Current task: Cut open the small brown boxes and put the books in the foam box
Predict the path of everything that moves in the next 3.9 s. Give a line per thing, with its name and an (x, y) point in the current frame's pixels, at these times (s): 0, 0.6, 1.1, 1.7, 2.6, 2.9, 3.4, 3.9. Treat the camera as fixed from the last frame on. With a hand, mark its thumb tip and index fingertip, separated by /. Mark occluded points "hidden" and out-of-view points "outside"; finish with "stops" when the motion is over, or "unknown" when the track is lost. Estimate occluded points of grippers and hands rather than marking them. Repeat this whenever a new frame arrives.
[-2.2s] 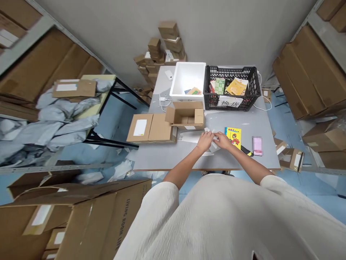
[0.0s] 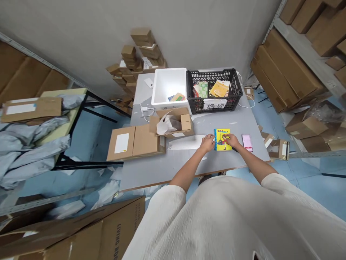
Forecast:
yellow picture book: (223, 139) (223, 139) (221, 140) (209, 143) (210, 144) (217, 140) (207, 146) (206, 146)
left hand: (214, 141)/(216, 137) (219, 151)/(219, 145) (220, 145)/(220, 144) (205, 150)/(204, 150) (210, 152)/(208, 149) (216, 144)/(216, 143) (204, 148)/(200, 146) (203, 155)/(199, 150)
right hand: (225, 138)/(224, 136) (227, 142)/(228, 139) (223, 140)/(224, 140) (218, 150)/(216, 148) (216, 147)/(216, 146) (218, 143)/(219, 142) (212, 154)/(211, 150) (213, 155)/(212, 150)

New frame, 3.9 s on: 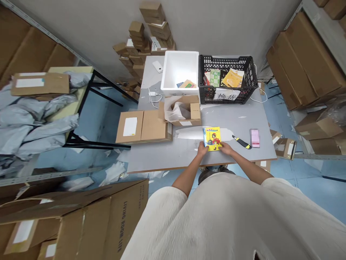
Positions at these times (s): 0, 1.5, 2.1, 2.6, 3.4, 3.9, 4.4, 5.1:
yellow picture book: (212, 138) (214, 112) (186, 88) (188, 89) (184, 83) stops
translucent plastic wrapping: (176, 110) (176, 110) (176, 110) (176, 110) (170, 107) (174, 116) (171, 111) (171, 111)
left hand: (209, 146)/(205, 141) (209, 127)/(208, 120) (168, 99)/(166, 91) (171, 97)/(171, 93) (169, 111)/(174, 112) (184, 123)/(182, 125) (175, 121)/(170, 112) (176, 118)/(171, 109)
right hand: (218, 147)/(218, 143) (225, 123)/(224, 119) (183, 96)/(187, 96) (187, 95)/(189, 95) (190, 106)/(189, 102) (185, 125)/(185, 119) (192, 120)/(196, 111) (194, 113)/(199, 110)

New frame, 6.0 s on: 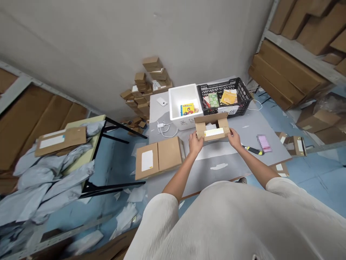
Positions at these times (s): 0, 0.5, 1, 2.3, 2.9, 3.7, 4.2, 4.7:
translucent plastic wrapping: (211, 126) (271, 123) (316, 126) hidden hidden hidden hidden hidden
small brown box with open flaps: (212, 128) (258, 126) (299, 130) hidden hidden hidden hidden hidden
small taped brown box: (171, 153) (171, 153) (171, 153) (171, 153) (171, 153) (174, 151) (176, 151) (184, 152)
left hand: (202, 137)/(198, 131) (247, 133)/(245, 124) (283, 134)/(284, 122) (241, 145)/(243, 137) (195, 166)/(195, 157) (174, 169)/(172, 162) (173, 168)/(167, 160) (181, 169)/(178, 160)
right hand: (228, 134)/(227, 129) (277, 138)/(275, 133) (311, 150)/(313, 145) (263, 145)/(260, 142) (216, 157)/(214, 155) (186, 161)/(188, 156) (186, 159)/(186, 157) (196, 161)/(192, 159)

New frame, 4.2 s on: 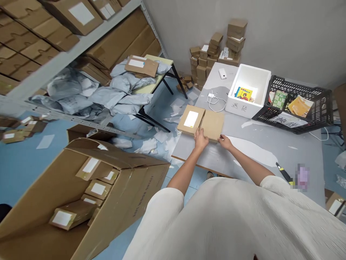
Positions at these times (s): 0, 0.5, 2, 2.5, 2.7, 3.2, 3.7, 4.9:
small taped brown box: (212, 126) (220, 132) (258, 150) (257, 149) (257, 149) (253, 150) stops
left hand: (206, 138)/(204, 129) (211, 143)/(213, 135) (249, 161)/(250, 153) (253, 167)/(253, 158) (253, 166)/(254, 158) (246, 155)/(247, 144) (243, 147)/(240, 137) (245, 152)/(246, 145)
right hand: (218, 138)/(218, 136) (227, 145)/(224, 142) (267, 161)/(265, 156) (265, 150)/(266, 141) (266, 150)/(267, 140) (268, 158)/(267, 154) (269, 155)/(271, 148) (268, 159)/(267, 158)

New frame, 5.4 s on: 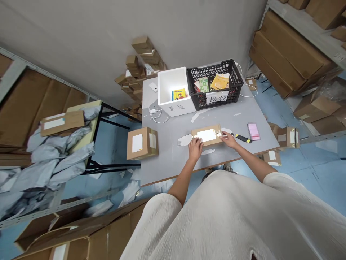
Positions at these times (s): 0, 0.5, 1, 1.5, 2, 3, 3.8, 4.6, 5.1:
small taped brown box: (207, 136) (207, 133) (210, 139) (210, 139) (208, 130) (204, 133) (190, 136) (201, 130) (190, 135)
left hand: (203, 144)/(203, 139) (199, 137)/(188, 130) (200, 143)/(197, 142) (201, 143)/(194, 135) (198, 136)/(191, 129) (205, 137)/(205, 131) (185, 143)/(184, 138) (210, 136)/(213, 130) (186, 140)/(185, 134)
right hand: (219, 137)/(220, 133) (218, 133)/(222, 121) (222, 137)/(224, 136) (220, 137)/(221, 128) (220, 125)/(224, 120) (217, 133)/(216, 129) (199, 137)/(199, 129) (215, 128)/(213, 127) (201, 137)/(201, 135)

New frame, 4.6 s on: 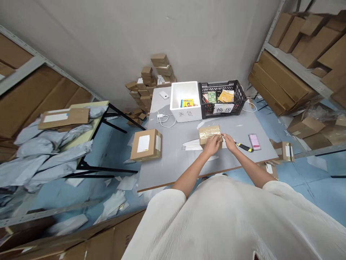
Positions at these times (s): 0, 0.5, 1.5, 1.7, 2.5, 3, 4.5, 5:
small taped brown box: (210, 135) (198, 139) (209, 139) stops
black and yellow utility knife: (244, 147) (244, 147) (244, 147) (244, 147) (241, 145) (240, 141) (207, 135) (211, 136)
left hand: (218, 141)/(221, 136) (194, 144)/(194, 138) (201, 148)/(204, 143) (206, 147)/(209, 144) (206, 149)/(207, 144) stops
right hand: (223, 134)/(220, 133) (208, 141)/(208, 141) (223, 144)/(221, 141) (231, 143)/(228, 141) (243, 148)/(243, 146) (241, 145)/(241, 143) (208, 138)/(207, 138) (213, 137)/(213, 137)

